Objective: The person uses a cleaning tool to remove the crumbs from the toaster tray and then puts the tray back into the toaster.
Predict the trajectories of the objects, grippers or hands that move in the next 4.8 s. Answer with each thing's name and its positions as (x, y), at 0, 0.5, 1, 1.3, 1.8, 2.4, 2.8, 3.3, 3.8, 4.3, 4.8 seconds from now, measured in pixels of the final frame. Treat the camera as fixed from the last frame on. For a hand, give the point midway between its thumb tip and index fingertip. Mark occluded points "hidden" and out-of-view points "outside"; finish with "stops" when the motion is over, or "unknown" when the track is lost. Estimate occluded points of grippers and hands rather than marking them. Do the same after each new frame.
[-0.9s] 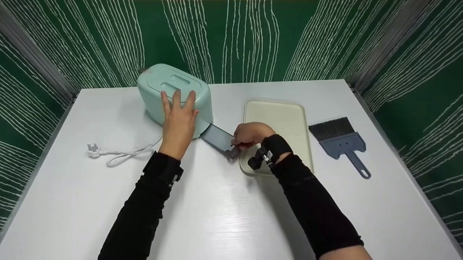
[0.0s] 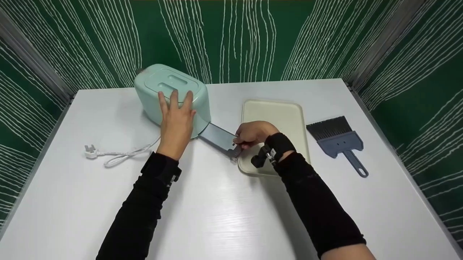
gray metal toaster crumb tray: (221, 139) (216, 138) (213, 135) (210, 134) (210, 133) (207, 130) stops
right hand: (244, 143) (237, 141) (229, 136) (224, 134) (223, 134) (220, 134) (220, 133) (218, 133) stops

